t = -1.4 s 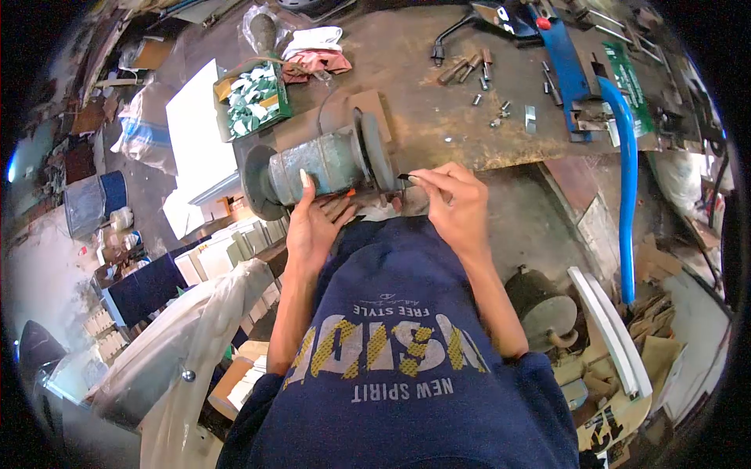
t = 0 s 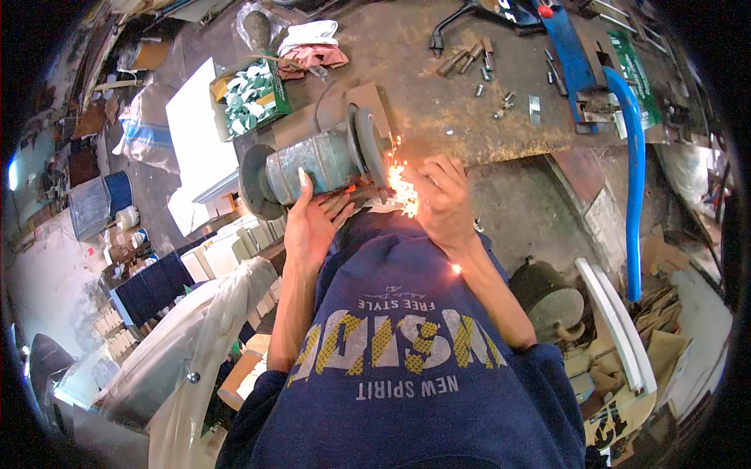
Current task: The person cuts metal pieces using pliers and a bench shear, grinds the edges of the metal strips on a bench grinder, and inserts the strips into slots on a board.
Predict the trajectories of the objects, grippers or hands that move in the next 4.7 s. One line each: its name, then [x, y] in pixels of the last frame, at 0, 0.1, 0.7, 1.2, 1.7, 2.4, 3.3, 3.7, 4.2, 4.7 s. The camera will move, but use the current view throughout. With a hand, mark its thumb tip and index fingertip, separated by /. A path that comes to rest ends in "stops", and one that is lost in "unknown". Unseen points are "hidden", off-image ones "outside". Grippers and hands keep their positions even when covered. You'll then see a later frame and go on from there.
small flat metal piece: [397, 175] [396, 175] [401, 178] [396, 177] [396, 174] [471, 221] [460, 435] [440, 430] stops
left hand: [300, 177]/[338, 180] [300, 178]/[338, 181] [303, 179]/[334, 178] [300, 177]/[336, 181] [301, 178]/[336, 181] [439, 266]/[445, 238] [478, 412]/[497, 409] [502, 327]/[506, 324] [538, 333]/[525, 324] [531, 320]/[529, 314]
right hand: [419, 193]/[408, 173] [418, 193]/[408, 173] [426, 190]/[414, 172] [418, 193]/[409, 174] [419, 191]/[408, 173] [478, 241]/[482, 218] [454, 433]/[456, 431] [434, 431]/[434, 430] stops

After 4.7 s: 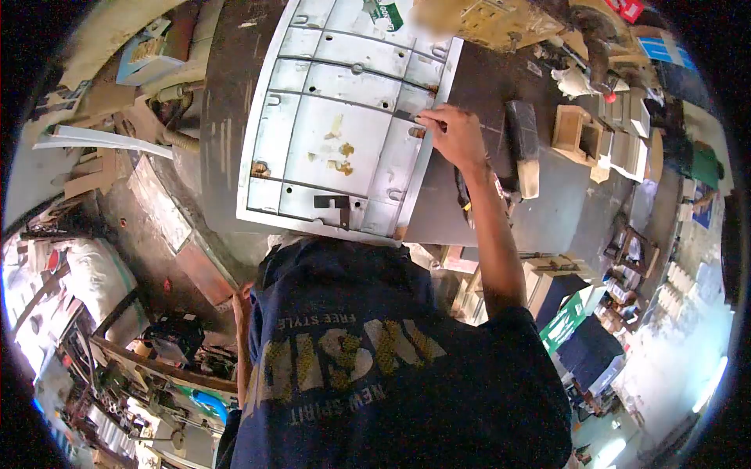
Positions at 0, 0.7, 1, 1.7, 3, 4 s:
small flat metal piece: [405, 116] [407, 116] [408, 116] [337, 221] [346, 451] [352, 444]
left hand: [251, 287]/[254, 285] [256, 289]/[258, 285] [254, 282]/[255, 278] [333, 267]/[322, 247] [366, 420]/[368, 414] [388, 442]/[384, 422]
right hand: [423, 121]/[421, 117] [428, 122]/[425, 115] [430, 123]/[421, 116] [367, 263]/[352, 235] [343, 453]/[341, 451] [344, 440]/[346, 446]

